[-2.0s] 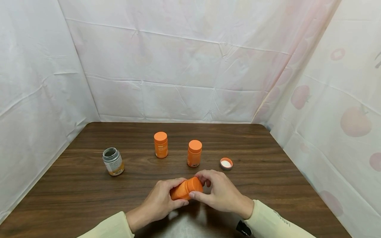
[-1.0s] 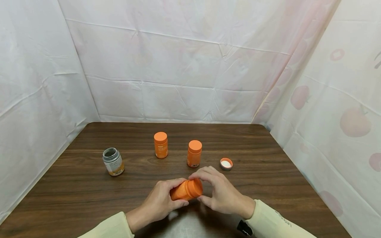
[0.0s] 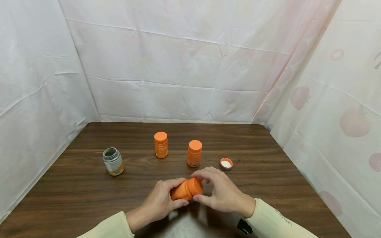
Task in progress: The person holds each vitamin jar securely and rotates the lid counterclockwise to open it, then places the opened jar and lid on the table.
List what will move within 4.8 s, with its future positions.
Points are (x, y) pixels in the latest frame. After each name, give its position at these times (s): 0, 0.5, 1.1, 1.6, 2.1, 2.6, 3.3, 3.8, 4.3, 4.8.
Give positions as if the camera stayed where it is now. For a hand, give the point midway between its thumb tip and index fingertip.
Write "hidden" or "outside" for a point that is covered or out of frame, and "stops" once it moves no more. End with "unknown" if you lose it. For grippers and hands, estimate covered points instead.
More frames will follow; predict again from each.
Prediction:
orange vitamin jar: (182, 191) (183, 191) (184, 190) (184, 190) (184, 190) (184, 190) (183, 188) (180, 184) (174, 180) (171, 178)
orange lid with white liner: (196, 186) (197, 186) (200, 185) (204, 185) (205, 185) (207, 184) (209, 183) (215, 177) (222, 173) (228, 167)
left hand: (189, 195) (189, 195) (189, 195) (189, 194) (189, 194) (188, 194) (187, 192) (182, 188) (178, 183) (174, 181)
right hand: (191, 189) (193, 188) (197, 188) (201, 189) (203, 188) (205, 188) (209, 186) (216, 182) (223, 176) (230, 171)

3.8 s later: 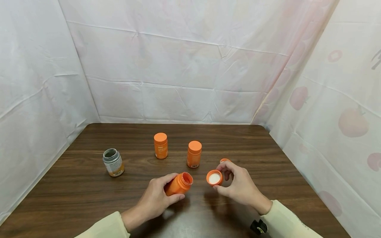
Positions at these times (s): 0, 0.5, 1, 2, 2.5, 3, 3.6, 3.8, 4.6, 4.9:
orange vitamin jar: (179, 184) (174, 181) (170, 179) (164, 177) (162, 177) (162, 177) (161, 177) (160, 177) (147, 174) (141, 174)
orange lid with white liner: (214, 178) (222, 174) (228, 168) (237, 162) (239, 160) (239, 161) stops
left hand: (182, 188) (178, 184) (174, 181) (167, 179) (165, 180) (164, 180) (164, 179) (163, 180) (148, 176) (142, 175)
right hand: (215, 182) (223, 176) (229, 171) (238, 164) (241, 162) (241, 162) (243, 166) (244, 167) (241, 158) (236, 159)

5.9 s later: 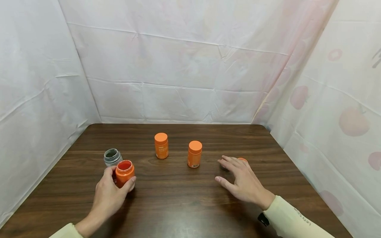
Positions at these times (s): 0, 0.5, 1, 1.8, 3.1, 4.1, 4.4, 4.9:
orange vitamin jar: (125, 175) (116, 175) (111, 176) stops
left hand: (123, 174) (113, 174) (106, 176) (108, 168) (141, 158) (153, 157) (153, 155) (155, 152)
right hand: (216, 171) (212, 176) (213, 178) (213, 179) (210, 182) (204, 191) stops

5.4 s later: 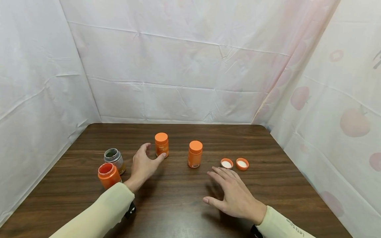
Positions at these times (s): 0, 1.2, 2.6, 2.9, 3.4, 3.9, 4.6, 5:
orange vitamin jar: (162, 149) (162, 148) (163, 151) (162, 153) (164, 159) (164, 165) (166, 171) (168, 176)
orange screw lid: (161, 138) (161, 138) (161, 139) (161, 141) (163, 146) (164, 152) (166, 158) (170, 163)
left hand: (155, 150) (159, 145) (161, 145) (161, 147) (162, 153) (164, 158) (166, 166) (169, 170)

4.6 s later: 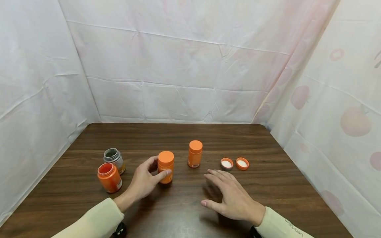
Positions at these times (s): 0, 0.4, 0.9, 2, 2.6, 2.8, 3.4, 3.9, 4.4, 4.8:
orange vitamin jar: (166, 171) (168, 176) (170, 180) (179, 183) (184, 186) (185, 187) (190, 191) stops
orange screw lid: (166, 158) (170, 163) (174, 168) (186, 175) (193, 180) (195, 181) (201, 186) stops
left hand: (166, 165) (169, 170) (172, 176) (183, 182) (189, 187) (191, 188) (196, 193) stops

